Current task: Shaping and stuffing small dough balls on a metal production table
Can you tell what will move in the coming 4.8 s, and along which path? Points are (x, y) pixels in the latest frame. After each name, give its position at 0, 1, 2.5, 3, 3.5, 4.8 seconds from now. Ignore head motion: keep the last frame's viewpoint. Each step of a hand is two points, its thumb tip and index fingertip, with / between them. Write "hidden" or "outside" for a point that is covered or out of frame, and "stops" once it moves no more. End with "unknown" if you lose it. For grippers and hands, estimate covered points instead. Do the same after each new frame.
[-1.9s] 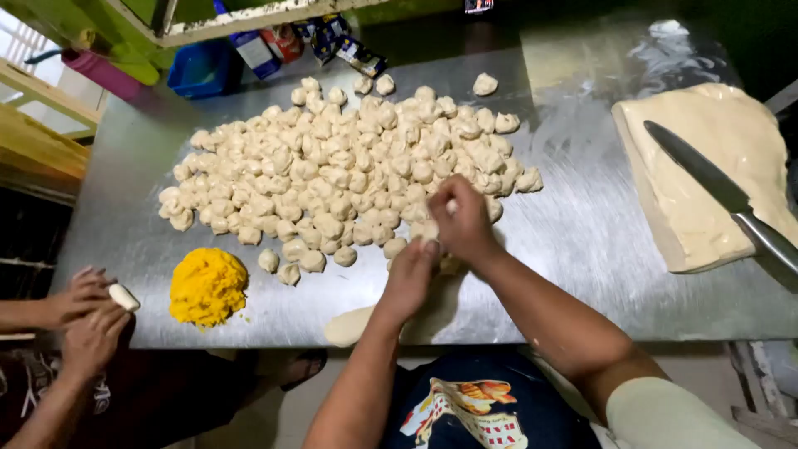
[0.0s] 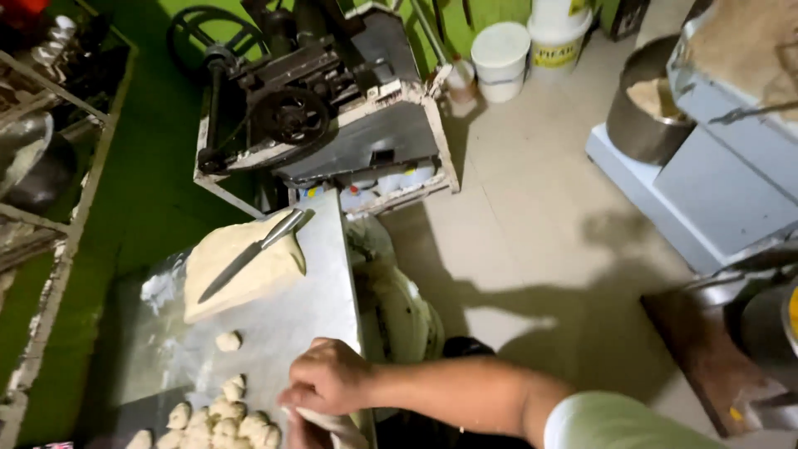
strip of dough: (334, 428) outside outside outside outside outside
left hand: (299, 401)/(309, 395) (341, 424)/(347, 407) outside outside outside outside
right hand: (279, 397)/(309, 386) outside/(322, 435) outside outside outside outside

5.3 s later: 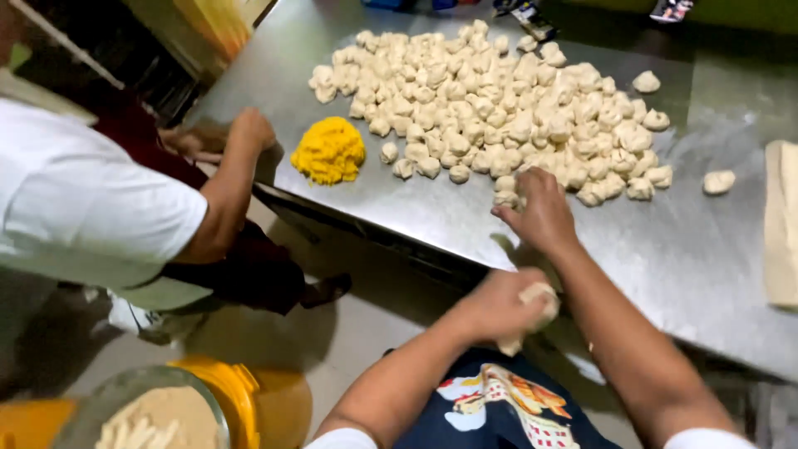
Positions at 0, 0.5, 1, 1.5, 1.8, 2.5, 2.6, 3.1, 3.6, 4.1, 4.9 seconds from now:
strip of dough: (526, 314) (507, 281) (503, 271) (501, 257) (559, 299) hidden hidden hidden hidden hidden hidden
long strip of dough: hidden hidden hidden hidden hidden hidden hidden hidden (764, 260) (662, 296) (646, 283)
left hand: (544, 308)/(543, 298) (494, 256)/(508, 259) (509, 256)/(502, 231) (497, 243)/(504, 271) (566, 287)/(582, 297) (783, 304)/(795, 245) outside (795, 246)/(792, 208) (753, 243)/(748, 212) (623, 311)/(624, 240) (532, 245)/(518, 227)
right hand: (502, 216)/(522, 188) (500, 264)/(503, 250) (511, 237)/(511, 225) (500, 231)/(508, 234) (538, 245)/(560, 231) outside outside outside outside outside outside

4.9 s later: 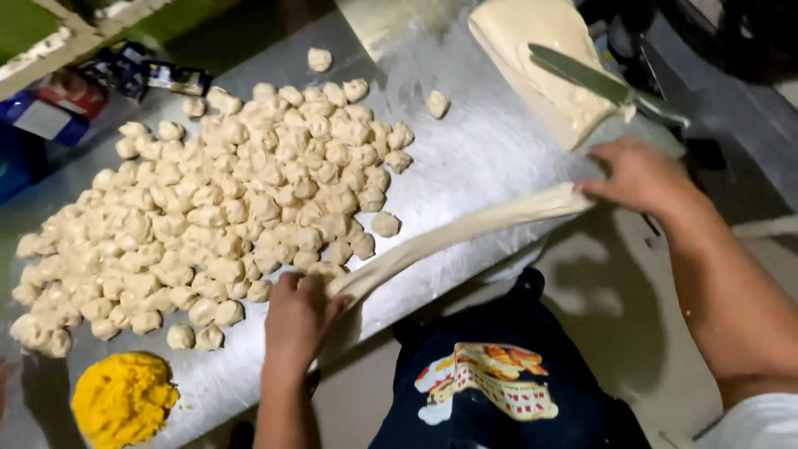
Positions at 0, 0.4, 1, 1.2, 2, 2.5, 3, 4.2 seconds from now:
large steel kitchen knife: (607, 86) (594, 93) (579, 61) stops
long strip of dough: (455, 232) (419, 255) (418, 247) (422, 255) (356, 286) (393, 277) (376, 284) (357, 314)
left hand: (353, 297)/(331, 287) (566, 267)/(551, 215) (506, 169)/(525, 193) (508, 171)/(520, 193) (416, 244)/(429, 236) (432, 201)/(438, 201) (392, 223)/(399, 215) (413, 266)/(408, 242)
right hand: (581, 183)/(591, 148) (636, 141)/(637, 115) (559, 145)/(553, 71) (529, 213)/(521, 178) (387, 220)/(406, 218) (424, 200)/(446, 202) (435, 261)/(455, 248) (386, 245)/(374, 200)

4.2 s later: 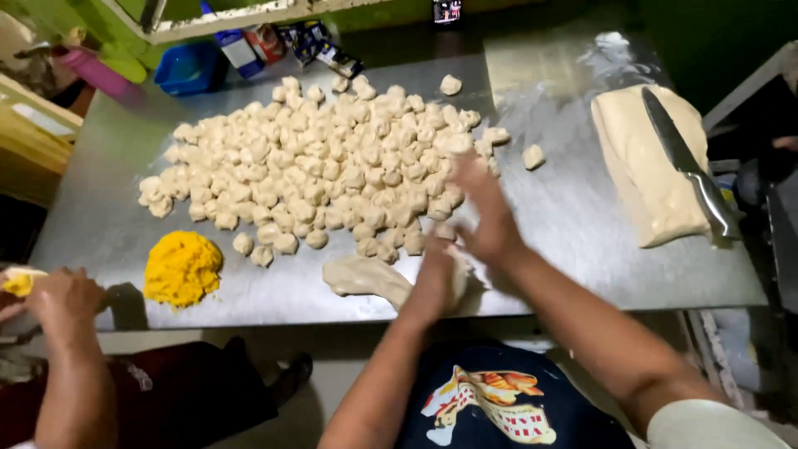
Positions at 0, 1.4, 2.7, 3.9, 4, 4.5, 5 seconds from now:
long strip of dough: (389, 282) (383, 286) (376, 268) (455, 274) (470, 277) (418, 255) (435, 270)
left hand: (454, 264)/(458, 245) (377, 260)/(376, 267) (397, 224)/(412, 233) (466, 227)/(463, 245) (477, 240)/(477, 255) (420, 203)/(434, 213) (438, 190)/(454, 180)
right hand: (441, 232)/(447, 196) (378, 232)/(392, 232) (393, 203)/(406, 206) (467, 175)/(493, 166) (473, 182)/(494, 156) (409, 209)/(417, 195) (431, 221)/(442, 213)

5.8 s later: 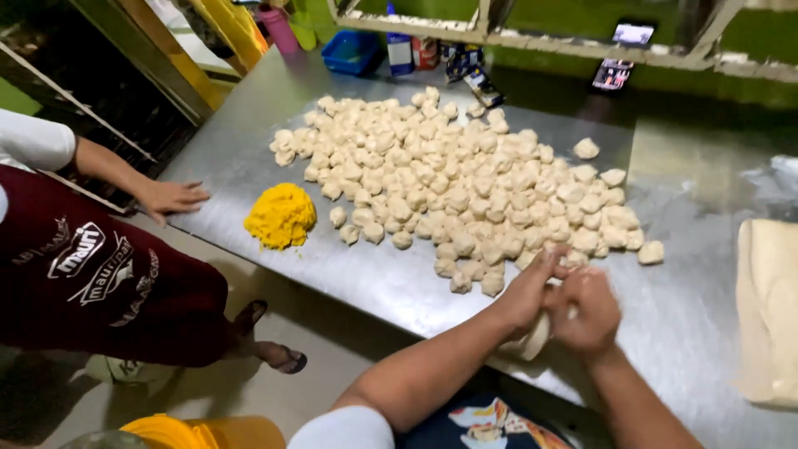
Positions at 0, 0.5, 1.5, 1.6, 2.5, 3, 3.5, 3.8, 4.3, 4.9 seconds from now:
long strip of dough: (536, 331) (572, 364) (561, 327) (559, 332) (504, 305) (581, 376) (504, 291) (546, 401) (503, 258) (542, 312)
left hand: (560, 276)/(567, 261) (569, 356)/(587, 352) (565, 281)/(569, 264) (555, 263)/(561, 254) (510, 258)/(531, 262) (580, 354)/(577, 358) (507, 263)/(519, 279) (549, 359)/(540, 377) (514, 255)/(542, 264) (538, 282)/(549, 271)
right hand: (554, 293)/(558, 294) (590, 263)/(619, 269) (570, 288)/(571, 284) (556, 294)/(560, 294) (524, 249)/(527, 259) (536, 209)/(568, 179) (503, 295)/(505, 260) (525, 216)/(559, 195) (501, 248)/(516, 241) (557, 271)/(558, 276)

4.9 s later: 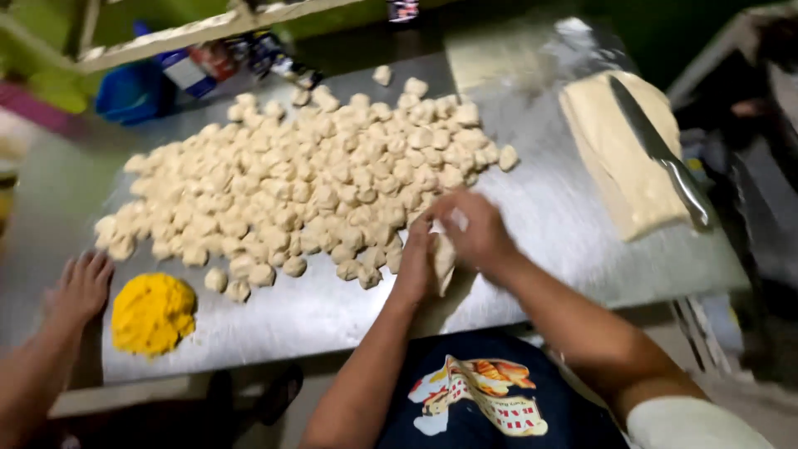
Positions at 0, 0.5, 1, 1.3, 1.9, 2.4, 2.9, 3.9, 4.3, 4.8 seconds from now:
large steel kitchen knife: (657, 150) (657, 150) (657, 150) (657, 150) (657, 150) (657, 150) (661, 154) (669, 161) (623, 94) (608, 133)
long strip of dough: (443, 256) (440, 252) (378, 282) (362, 277) (494, 274) (517, 268) (391, 366) hidden hidden hidden
left hand: (427, 231)/(434, 214) (427, 239)/(445, 238) (352, 241)/(380, 226) (375, 262)/(392, 280) (495, 271)/(496, 288) (503, 255)/(523, 277) (385, 360)/(398, 375) (617, 131)/(584, 123) (604, 137)/(582, 115) (583, 146)/(574, 126)
right hand: (432, 216)/(436, 219) (422, 247)/(426, 230) (374, 254)/(379, 234) (342, 274)/(344, 245) (483, 252)/(480, 238) (495, 256)/(496, 255) (346, 312)/(351, 268) (673, 226)/(685, 206) (629, 139)/(619, 104) (645, 186)/(623, 138)

